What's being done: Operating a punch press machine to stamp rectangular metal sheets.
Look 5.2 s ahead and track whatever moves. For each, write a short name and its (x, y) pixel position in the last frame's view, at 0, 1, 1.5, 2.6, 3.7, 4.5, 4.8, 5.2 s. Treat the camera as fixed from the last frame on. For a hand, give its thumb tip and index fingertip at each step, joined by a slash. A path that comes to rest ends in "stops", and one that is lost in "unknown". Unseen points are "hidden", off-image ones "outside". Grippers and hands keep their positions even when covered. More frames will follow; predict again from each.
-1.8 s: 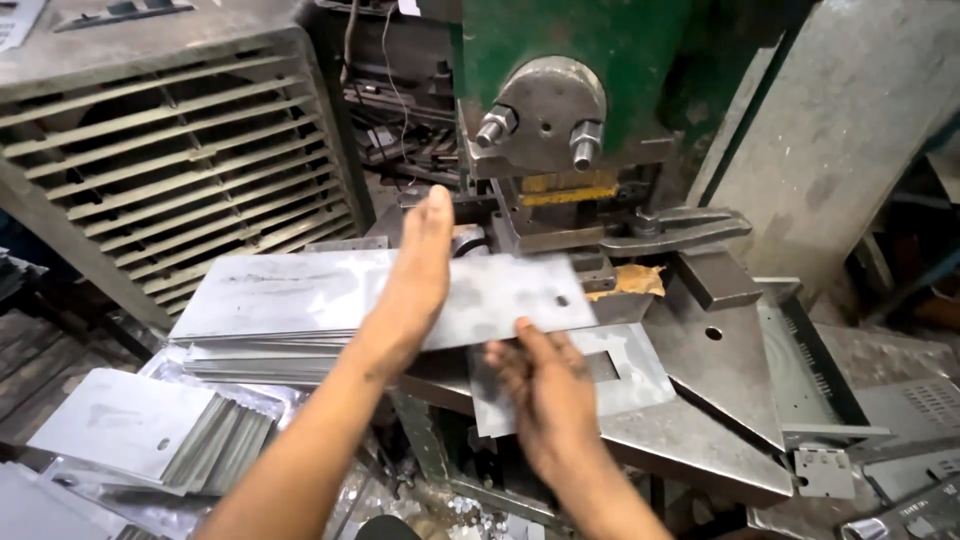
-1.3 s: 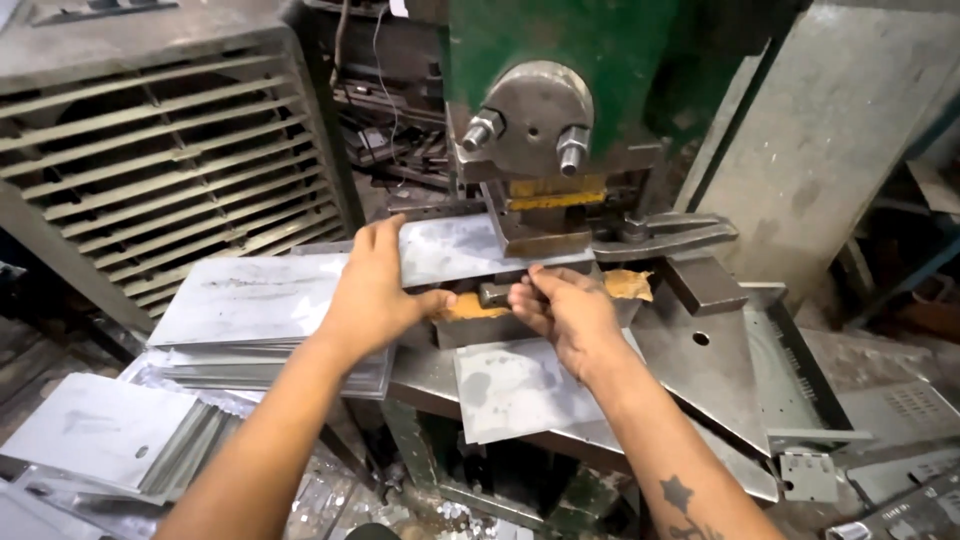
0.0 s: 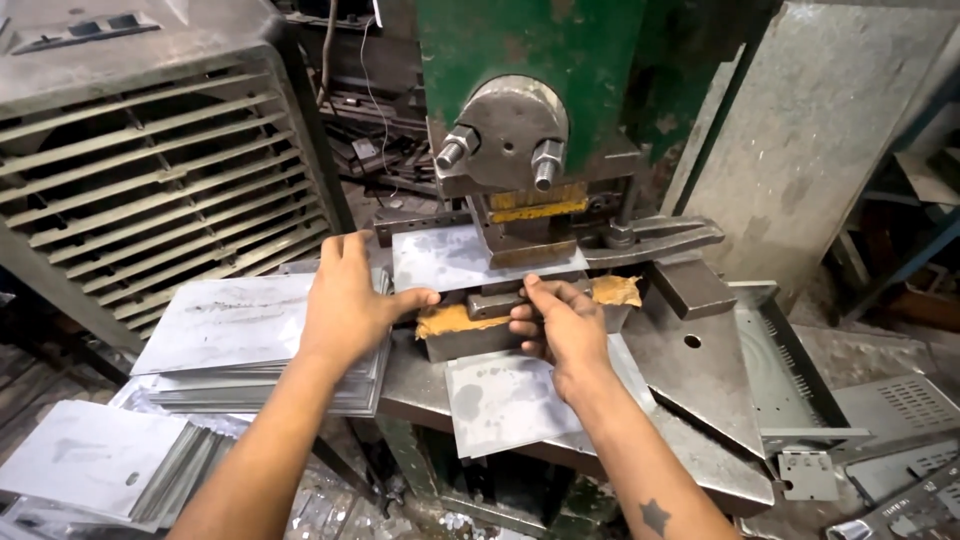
rectangular metal sheet: (483, 255) (479, 261) (512, 312) (523, 415) stops
rectangular metal sheet: (245, 322) (245, 322) (245, 322) (359, 324) (477, 258) stops
left hand: (435, 300)/(363, 236) (414, 250)/(378, 235) (389, 228)/(362, 225) (371, 217)/(373, 222) (432, 298)/(381, 239) (425, 275)/(359, 244) (422, 297)/(356, 251) (434, 295)/(355, 270)
right hand: (531, 278)/(528, 294) (538, 273)/(527, 290) (575, 336)/(570, 342) (459, 383)/(450, 385) (531, 279)/(530, 287) stops

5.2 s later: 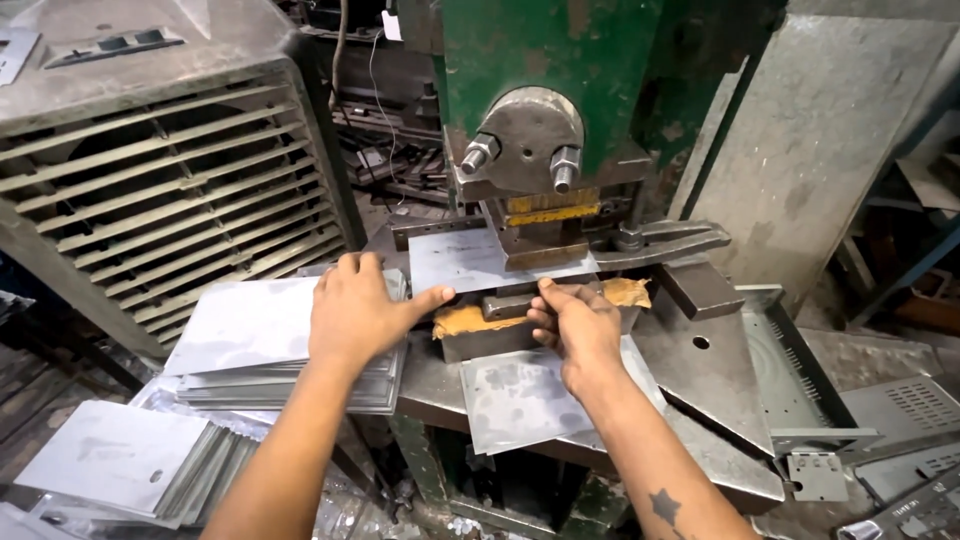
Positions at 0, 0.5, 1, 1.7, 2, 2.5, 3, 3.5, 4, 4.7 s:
rectangular metal sheet: (498, 260) (501, 261) (502, 260) (548, 329) (564, 393) (548, 397) stops
rectangular metal sheet: (267, 326) (267, 326) (267, 326) (267, 326) (267, 326) (443, 343) (499, 267) stops
left hand: (449, 296)/(372, 273) (449, 301)/(375, 271) (451, 300)/(377, 268) (440, 281)/(372, 249) (423, 264)/(371, 243) (436, 228)/(450, 232) (470, 320)/(420, 253) (462, 317)/(403, 249) (443, 298)/(388, 247) (447, 301)/(389, 255)
right hand: (546, 282)/(548, 292) (546, 282)/(548, 292) (551, 283)/(548, 296) (598, 363)/(591, 369) (617, 413)/(610, 433) (500, 352)/(492, 362) (565, 291)/(561, 290) (572, 284)/(568, 283) (548, 280)/(552, 294) (566, 282)/(567, 296)

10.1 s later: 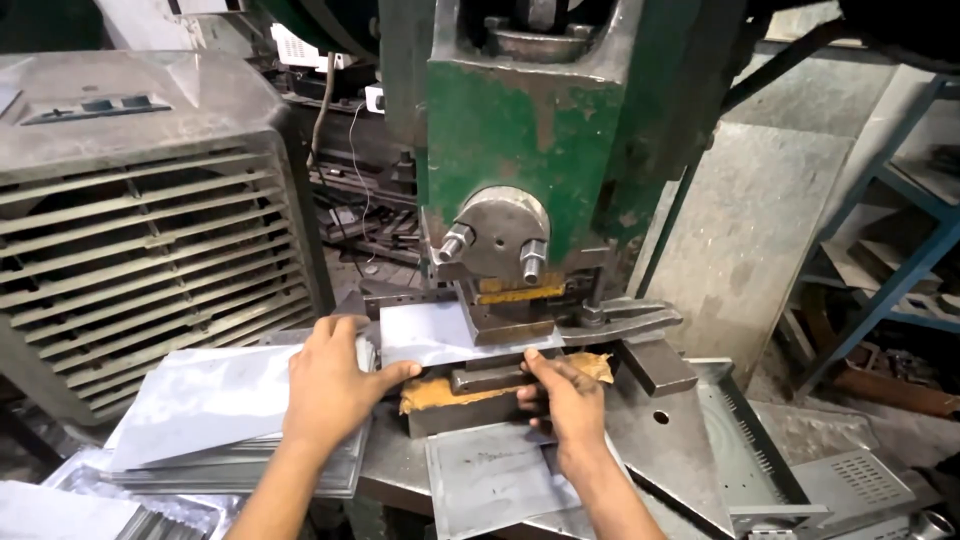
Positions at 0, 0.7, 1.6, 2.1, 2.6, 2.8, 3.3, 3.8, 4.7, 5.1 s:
rectangular metal sheet: (468, 332) (470, 334) (470, 333) (506, 386) (524, 471) (515, 486) stops
rectangular metal sheet: (222, 402) (222, 402) (222, 402) (222, 402) (228, 400) (307, 414) (293, 388) (444, 385) (465, 335) (462, 336)
rectangular metal sheet: hidden hidden hidden hidden hidden (161, 399) (161, 399) (161, 399) (234, 401) (217, 397)
left hand: (417, 367)/(361, 322) (418, 369)/(363, 326) (411, 387)/(372, 332) (412, 343)/(363, 319) (373, 311)/(348, 302) (379, 303)/(390, 299) (317, 311)/(317, 310) (415, 406)/(369, 343) (352, 395)/(324, 364) (399, 379)/(364, 323)
right hand: (532, 354)/(526, 370) (533, 356)/(528, 373) (503, 368)/(500, 371) (540, 410)/(537, 416) (526, 495)/(519, 519) (454, 456)/(442, 453) (405, 392)/(398, 391) (566, 389)/(558, 381) (524, 358)/(519, 358) (514, 355)/(516, 364)

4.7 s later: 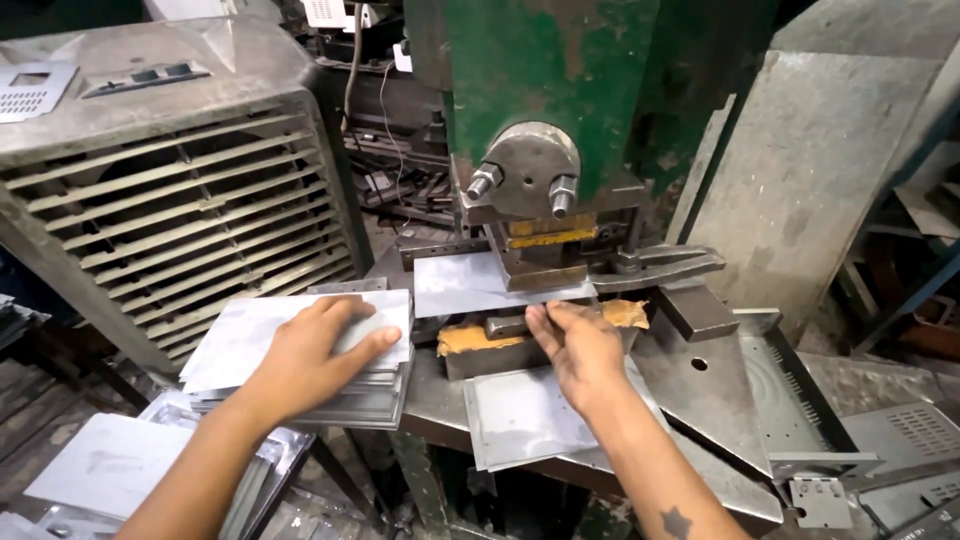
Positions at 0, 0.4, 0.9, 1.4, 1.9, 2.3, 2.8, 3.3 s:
left hand: (392, 336)/(364, 310) (436, 324)/(400, 272) (442, 318)/(388, 265) (445, 317)/(391, 268) (444, 317)/(391, 270) (441, 322)/(385, 271) (444, 309)/(395, 264) (443, 313)/(392, 268)
right hand: (559, 305)/(554, 305) (549, 301)/(550, 311) (549, 301)/(553, 311) (551, 303)/(554, 312) (549, 303)/(552, 315) (550, 311)/(549, 324) (552, 301)/(553, 315) (552, 302)/(554, 311)

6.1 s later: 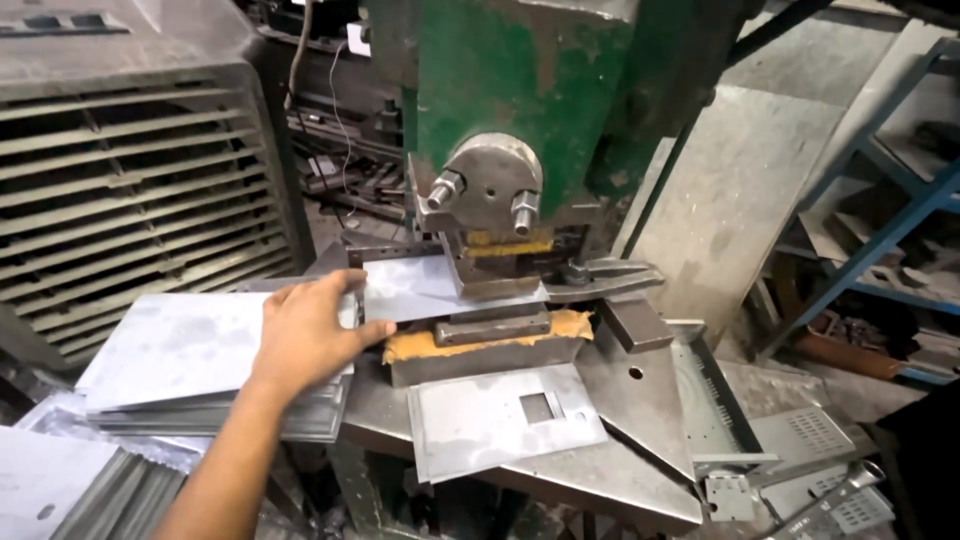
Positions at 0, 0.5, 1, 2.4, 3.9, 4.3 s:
rectangular metal sheet: (450, 287) (446, 303) (453, 290) (518, 410) (493, 435) (493, 435)
rectangular metal sheet: (195, 348) (195, 348) (195, 348) (195, 348) (445, 293) (452, 294)
left hand: (391, 330)/(359, 276) (390, 339)/(359, 282) (389, 335)/(355, 278) (375, 286)/(336, 270) (388, 329)/(339, 269) (401, 338)/(338, 288)

